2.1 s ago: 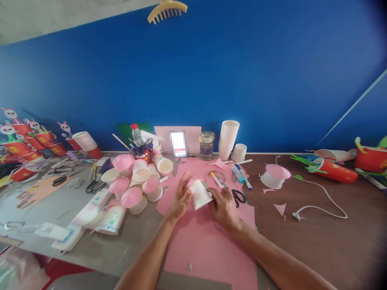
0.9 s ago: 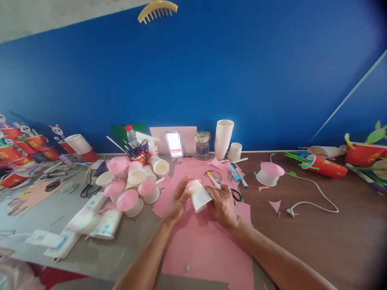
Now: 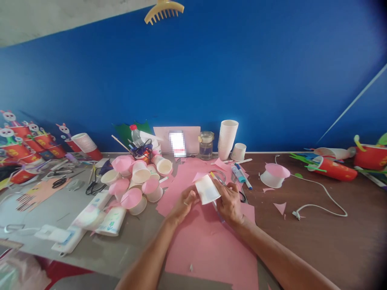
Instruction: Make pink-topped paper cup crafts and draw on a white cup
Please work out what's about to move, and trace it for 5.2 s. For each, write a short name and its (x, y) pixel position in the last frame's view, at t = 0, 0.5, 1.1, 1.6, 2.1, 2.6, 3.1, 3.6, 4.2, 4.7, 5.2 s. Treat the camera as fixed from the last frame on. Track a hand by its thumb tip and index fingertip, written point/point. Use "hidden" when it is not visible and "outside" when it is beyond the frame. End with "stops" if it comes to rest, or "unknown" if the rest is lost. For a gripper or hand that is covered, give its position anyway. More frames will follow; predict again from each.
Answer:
white paper cup with pink top: (206, 189) (195, 183) (184, 177) (180, 177) (180, 178) stops
pink paper sheet with curved cutouts: (210, 230) (210, 230) (210, 230) (210, 230) (210, 230) (210, 230) (210, 230) (225, 224) (225, 224) (228, 227) (233, 244)
white marker with green cap: (215, 205) (210, 196) (206, 188) (206, 188) (210, 187) (210, 186) (216, 185) (219, 179) (225, 176) (225, 176) hidden
white pen with yellow cap: (217, 179) (217, 179) (217, 179) (217, 179) (217, 179) (217, 179) (222, 179) (224, 178) (231, 179) stops
left hand: (194, 192)/(205, 186) (200, 193)/(199, 183) (190, 187)/(182, 178) (184, 186)/(178, 178) (181, 187)/(174, 175) (180, 187)/(176, 181) (179, 187)/(174, 180) (179, 188)/(172, 182) (180, 189)/(174, 185) (176, 187)/(174, 184) (175, 189)/(173, 184)
right hand: (220, 192)/(212, 177) (212, 192)/(210, 177) (209, 195)/(204, 191) (208, 198)/(207, 199) (213, 195)/(211, 196) (213, 196)/(211, 196) (217, 192)/(217, 195) (219, 190)/(220, 191) (209, 198)/(207, 190) (213, 197)/(211, 198) (217, 233)/(206, 212)

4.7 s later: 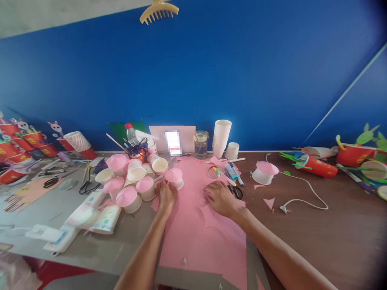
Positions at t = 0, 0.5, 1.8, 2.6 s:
white paper cup with pink top: (174, 178) (174, 178) (136, 216) (140, 215)
pink paper sheet with curved cutouts: (219, 221) (223, 233) (224, 235) (211, 217)
left hand: (171, 185)/(169, 182) (170, 188)/(169, 182) (141, 227)/(128, 217) (196, 187)/(202, 190)
right hand: (207, 194)/(204, 195) (210, 229)/(200, 209) (209, 228)/(202, 210) (215, 216)/(206, 215)

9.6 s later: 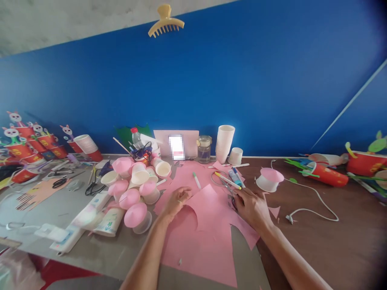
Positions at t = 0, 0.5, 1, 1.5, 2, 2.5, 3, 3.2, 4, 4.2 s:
pink paper sheet with curved cutouts: hidden (208, 217) (202, 229) (199, 234) (201, 232) stops
right hand: (236, 195)/(232, 193) (220, 211)/(216, 202) (226, 202)/(221, 202) (213, 215)/(208, 208) (211, 207)/(208, 201) (210, 201)/(209, 198) (210, 201)/(208, 198) (211, 201)/(209, 197) (220, 186)/(214, 186) (235, 161)/(236, 157)

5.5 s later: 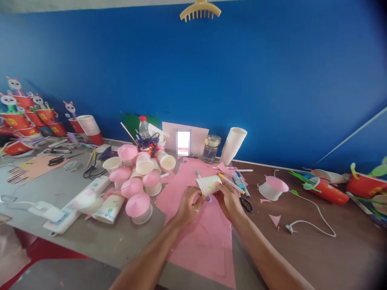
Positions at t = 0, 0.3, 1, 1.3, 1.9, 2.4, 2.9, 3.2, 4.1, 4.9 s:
white paper cup with faint print: (210, 184) (233, 174) (209, 188) (210, 189) (206, 193) (184, 182) (179, 179) stops
plain white paper cup: (200, 187) (200, 179) (190, 176) (187, 174) (182, 166) stops
thin tape ring: (223, 179) (223, 179) (223, 179) (223, 179) (223, 179) (223, 179) (223, 179) (223, 179) (223, 179) (248, 164)
white marker with green cap: (203, 185) (203, 185) (203, 185) (203, 185) (203, 185) (203, 185) (211, 180) (210, 180) (210, 184) (210, 184)
white pen with yellow cap: (231, 184) (231, 184) (231, 184) (231, 184) (231, 184) (231, 184) (231, 184) (231, 184) (231, 184) (231, 175)
left hand: (204, 195)/(206, 198) (193, 185)/(193, 187) (187, 182)/(181, 177) (190, 182)/(180, 172) (207, 204)/(201, 182) (188, 187)/(183, 176) (183, 186)/(174, 170) (194, 192)/(198, 185) (203, 207)/(206, 211) (202, 203)/(207, 206)
right hand: (217, 181)/(215, 182) (240, 173)/(239, 171) (213, 190)/(219, 176) (213, 190)/(219, 177) (206, 198)/(212, 181) (206, 196)/(203, 193) (210, 195)/(210, 190) (211, 194)/(210, 190) (227, 186)/(223, 185) (257, 173)/(250, 173)

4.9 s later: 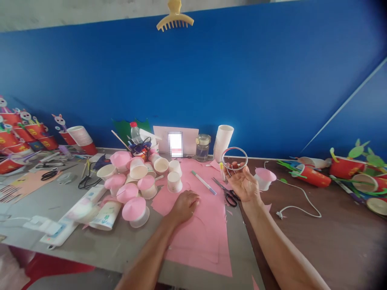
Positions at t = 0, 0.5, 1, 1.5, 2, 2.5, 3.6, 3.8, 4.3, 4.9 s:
thin tape ring: (235, 159) (200, 197) (199, 203) stops
white pen with yellow cap: (223, 171) (211, 181) stops
right hand: (243, 166)/(238, 167) (209, 203)/(206, 209) (207, 210)/(204, 215) (204, 210)/(205, 195) (203, 211)/(203, 196) (204, 211)/(203, 195) (205, 213)/(203, 197) (206, 212)/(203, 198) (205, 210)/(205, 195) (214, 203)/(212, 187)

